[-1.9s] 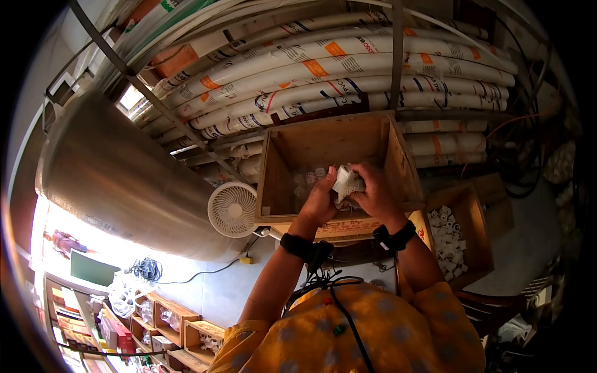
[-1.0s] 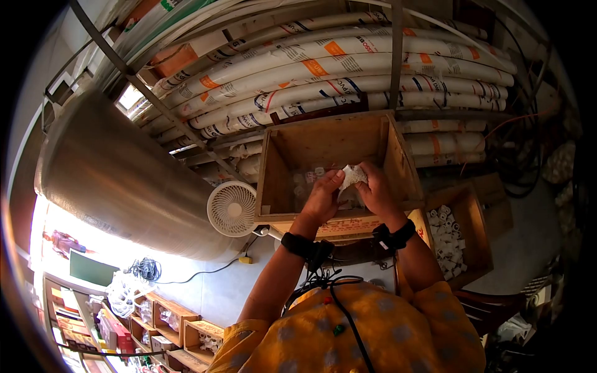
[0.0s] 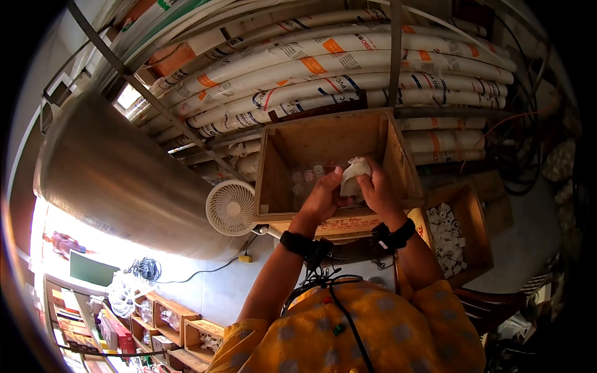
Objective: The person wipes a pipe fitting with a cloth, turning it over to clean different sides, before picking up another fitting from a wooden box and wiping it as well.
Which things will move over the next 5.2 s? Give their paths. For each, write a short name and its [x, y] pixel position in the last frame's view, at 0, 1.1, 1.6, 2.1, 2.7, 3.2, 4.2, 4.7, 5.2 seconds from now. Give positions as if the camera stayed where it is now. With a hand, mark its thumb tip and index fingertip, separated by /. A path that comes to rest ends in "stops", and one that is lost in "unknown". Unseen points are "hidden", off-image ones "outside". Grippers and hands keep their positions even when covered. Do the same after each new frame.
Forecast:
off-white cloth: [355, 173] [349, 180] [366, 164] [347, 178] [344, 177] [352, 171] [351, 176] [347, 177] [345, 178]
right hand: [358, 174]/[357, 162] [348, 185]/[353, 161] [360, 172]/[364, 154] [344, 188]/[354, 155] [345, 187]/[350, 164] [349, 177]/[352, 165] [348, 179]/[351, 168] stops

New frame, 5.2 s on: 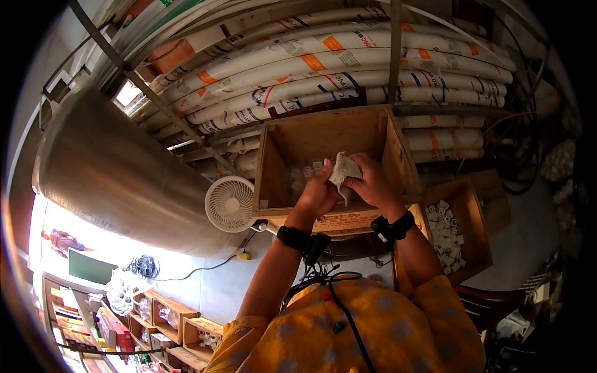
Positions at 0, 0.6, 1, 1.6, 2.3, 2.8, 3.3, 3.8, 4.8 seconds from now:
off-white cloth: [344, 173] [344, 173] [352, 167] [352, 165] [359, 166] [340, 168] [337, 171] stops
white plastic pipe fitting: hidden hidden [340, 180] [341, 175] [329, 170] stops
left hand: [328, 161]/[346, 163] [331, 162]/[346, 164] [334, 164]/[348, 165] [334, 162]/[345, 163] [323, 166]/[331, 162] [328, 163]/[340, 163] stops
right hand: [345, 175]/[348, 160] [345, 176]/[349, 160] [346, 174]/[349, 160] [348, 169]/[348, 162] [359, 164]/[355, 152] [338, 165]/[340, 154] [335, 175]/[337, 160] [338, 171]/[336, 160] [335, 177]/[340, 159]

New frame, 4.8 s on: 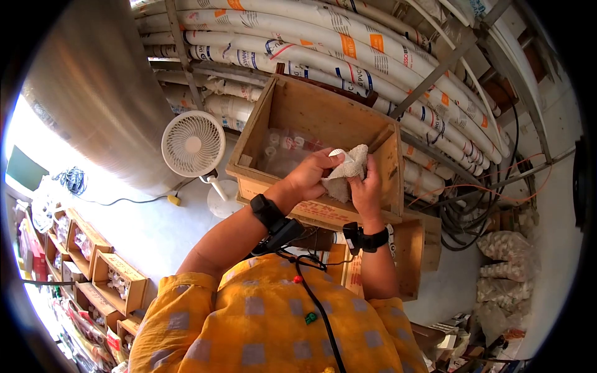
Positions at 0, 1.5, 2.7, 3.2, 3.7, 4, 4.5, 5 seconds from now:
off-white cloth: [348, 168] [355, 165] [358, 164] [356, 169] [356, 169] [358, 168] [360, 163] [347, 154]
white plastic pipe fitting: [337, 156] [343, 169] [345, 169] [344, 170] hidden hidden hidden hidden
left hand: [340, 153]/[349, 156] [347, 186]/[348, 157] [349, 182]/[349, 160] [342, 181]/[349, 161] [344, 181]/[349, 162] [346, 185]/[351, 164] [340, 169]/[347, 159] [337, 175]/[354, 161]
right hand: [345, 169]/[356, 153] [355, 168]/[352, 158] [357, 167]/[357, 152] [360, 164]/[358, 152] [360, 162]/[359, 151] [358, 163]/[357, 154] [365, 167]/[368, 154] [360, 161]/[363, 155]

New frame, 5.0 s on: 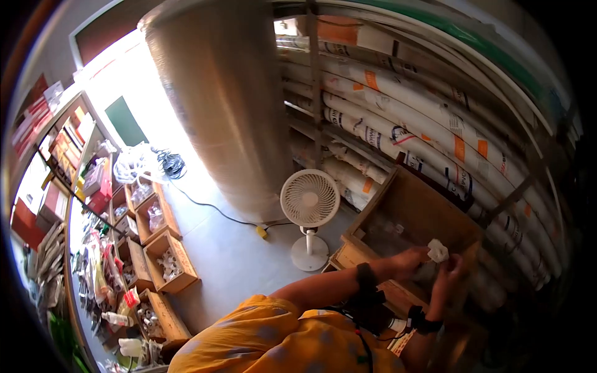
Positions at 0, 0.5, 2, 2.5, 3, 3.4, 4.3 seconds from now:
off-white cloth: [437, 252] [447, 257] [452, 264] stops
left hand: [423, 267]/[440, 259] [449, 271]/[451, 254] [447, 256]/[450, 262] [444, 248]/[448, 258] [442, 251]/[447, 256] [444, 258]/[448, 266] [445, 256]/[448, 264]
right hand: [444, 260]/[448, 256] [436, 271]/[442, 259] [456, 263]/[454, 258] [449, 264]/[449, 259] [457, 266]/[451, 261] stops

